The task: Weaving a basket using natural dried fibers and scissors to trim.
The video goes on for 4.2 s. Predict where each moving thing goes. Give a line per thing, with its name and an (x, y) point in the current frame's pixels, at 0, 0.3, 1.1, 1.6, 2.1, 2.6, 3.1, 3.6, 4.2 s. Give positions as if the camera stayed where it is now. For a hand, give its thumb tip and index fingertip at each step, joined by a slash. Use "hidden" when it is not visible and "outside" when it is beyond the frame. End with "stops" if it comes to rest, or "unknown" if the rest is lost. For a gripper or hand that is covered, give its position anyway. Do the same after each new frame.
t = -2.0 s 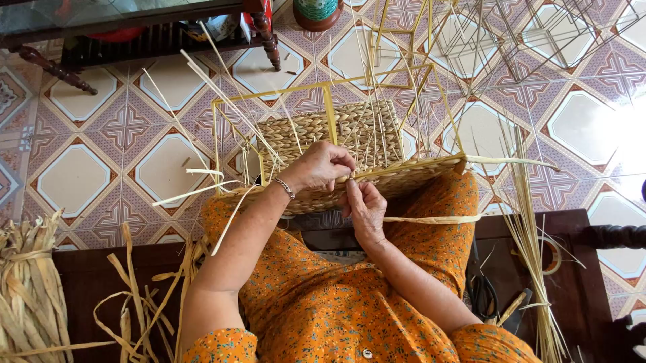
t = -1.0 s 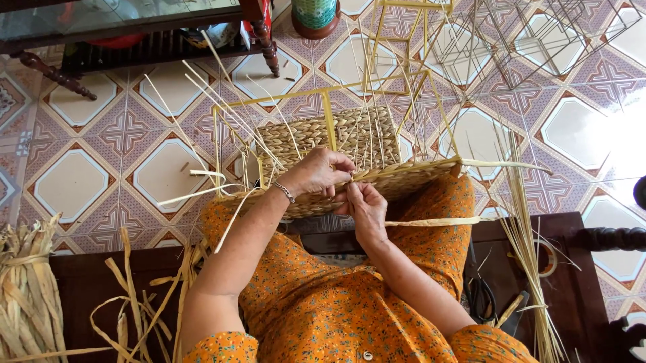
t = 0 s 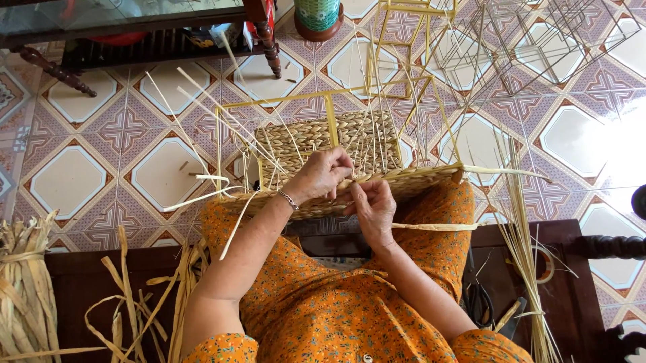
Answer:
long flat dried fiber strand: (434, 227) (436, 226) (423, 223) (476, 222) (456, 246) (380, 264) (369, 264) (364, 265) (364, 266)
left hand: (351, 171)/(349, 170) (345, 176)/(350, 164) (355, 186)/(357, 177) (355, 182)/(354, 180) (355, 181)/(354, 150) (355, 180)/(342, 158) (351, 183)/(350, 179) stops
right hand: (355, 185)/(360, 186) (356, 183)/(363, 187) (396, 214)/(397, 208) (529, 251)/(510, 229) (520, 249)/(505, 239) (396, 233)/(390, 242) (373, 188)/(367, 189) (354, 181)/(358, 169) (367, 160)/(369, 135)

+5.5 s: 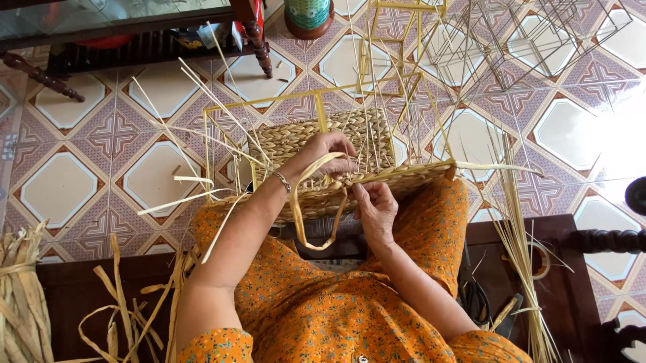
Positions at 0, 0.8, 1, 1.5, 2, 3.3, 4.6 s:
long flat dried fiber strand: (305, 240) (329, 244) (313, 241) (324, 243) (328, 249) (337, 247) (428, 272)
left hand: (355, 165)/(351, 155) (358, 179)/(360, 172) (356, 180)/(359, 178) (358, 181)/(356, 173) (359, 180)/(362, 173) (352, 188)/(361, 174) (349, 184)/(360, 179)
right hand: (359, 186)/(361, 191) (359, 186)/(363, 190) (358, 187)/(364, 189) (359, 188)/(368, 189) (359, 187)/(366, 186) (367, 197)/(371, 198) (471, 333)/(485, 341)

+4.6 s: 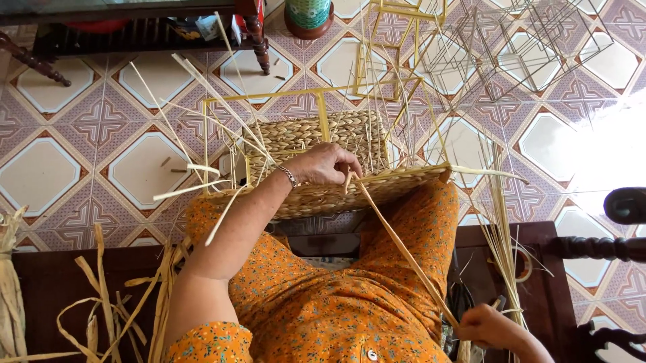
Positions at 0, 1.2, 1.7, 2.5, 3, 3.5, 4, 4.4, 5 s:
long flat dried fiber strand: (419, 272) (379, 213) (380, 222) (405, 253) (505, 219) (421, 230) (392, 228) (359, 209) (355, 232)
left hand: (345, 183)/(357, 178) (343, 179)/(352, 179) (352, 175)/(345, 181) (345, 178)/(345, 178) (338, 163)/(349, 160) (363, 180)/(350, 132) (352, 166)/(351, 163) (345, 166)/(352, 162) (348, 181)/(350, 176)
right hand: (457, 332)/(471, 341) (372, 206)/(377, 208) (373, 219)/(379, 222) (409, 256)/(400, 241) (550, 264)/(560, 250) (441, 226)/(432, 237) (408, 198)/(403, 221) (375, 195)/(367, 198) (365, 202)/(363, 190)

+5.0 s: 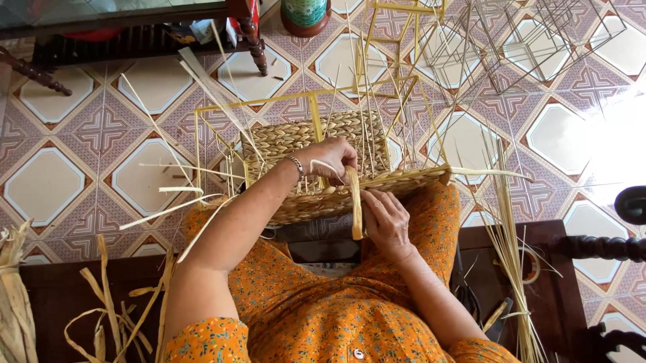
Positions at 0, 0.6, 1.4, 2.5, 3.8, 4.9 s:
long flat dried fiber strand: (357, 232) (365, 229) (403, 264) (356, 218) (495, 218) (381, 230)
left hand: (348, 181)/(350, 176) (353, 187)/(358, 175) (348, 184)/(360, 180) (349, 188)/(348, 183) (338, 152)/(348, 148) (358, 156)/(357, 154)
right hand: (366, 202)/(363, 190) (364, 196)/(365, 189) (438, 324)/(442, 320) (356, 225)/(359, 224) (543, 262)/(539, 244) (385, 182)/(379, 189)

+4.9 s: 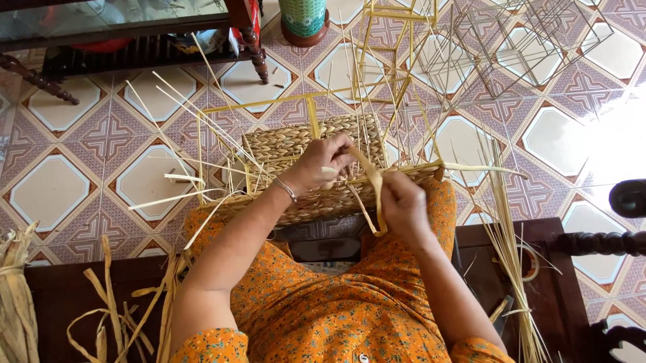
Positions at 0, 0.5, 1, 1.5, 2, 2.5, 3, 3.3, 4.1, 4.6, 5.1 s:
long flat dried fiber strand: (378, 232) (357, 233) (358, 230) (352, 230) (387, 245) (420, 272) (375, 202) (361, 213) (489, 212) (489, 245) (405, 253)
left hand: (355, 159)/(353, 157) (350, 176)/(350, 168) (350, 180)/(355, 167) (352, 177)/(352, 172) (347, 181)/(353, 175) (344, 200)/(363, 168) (350, 184)/(355, 169) (352, 190)/(353, 174) (331, 183)/(350, 167) (354, 172)/(351, 170) (334, 158)/(336, 147)
right hand: (381, 184)/(376, 191) (359, 200)/(356, 184) (357, 192)/(357, 183) (355, 191)/(361, 188) (412, 280)/(407, 273) (462, 334)/(458, 338) (369, 199)/(373, 188) (360, 216)/(362, 212) (498, 243)/(501, 226) (612, 249)/(581, 235) (423, 222)/(410, 229)

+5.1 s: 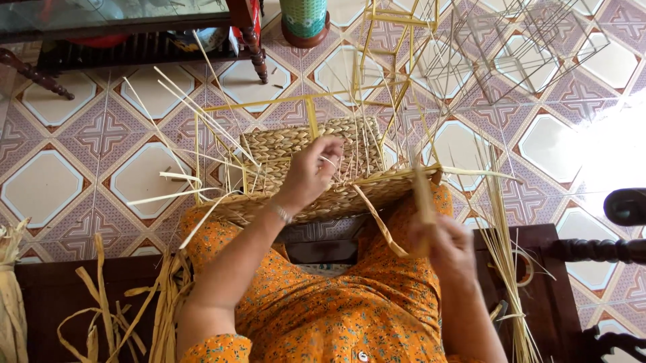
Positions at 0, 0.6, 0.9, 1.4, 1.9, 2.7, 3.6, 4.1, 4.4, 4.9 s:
long flat dried fiber strand: (406, 253) (381, 276) (383, 275) (383, 275) (377, 269) (473, 253) (409, 267) (383, 261) (381, 263) (384, 252)
left hand: (337, 157)/(340, 146) (366, 206)/(363, 205) (365, 205)/(367, 202) (364, 207)/(365, 206) (355, 203)/(354, 206) (317, 166)/(319, 169) (352, 159)/(349, 140) (348, 158)/(352, 140) (359, 161)/(361, 145) (363, 169)/(369, 167)
right hand: (425, 222)/(410, 229) (410, 229)/(391, 243) (376, 206)/(378, 190) (372, 206)/(374, 203) (375, 201)/(373, 202) (488, 257)/(472, 255) (410, 217)/(400, 219) (387, 205)/(378, 221) (377, 200)/(370, 216) (394, 179)/(370, 190)

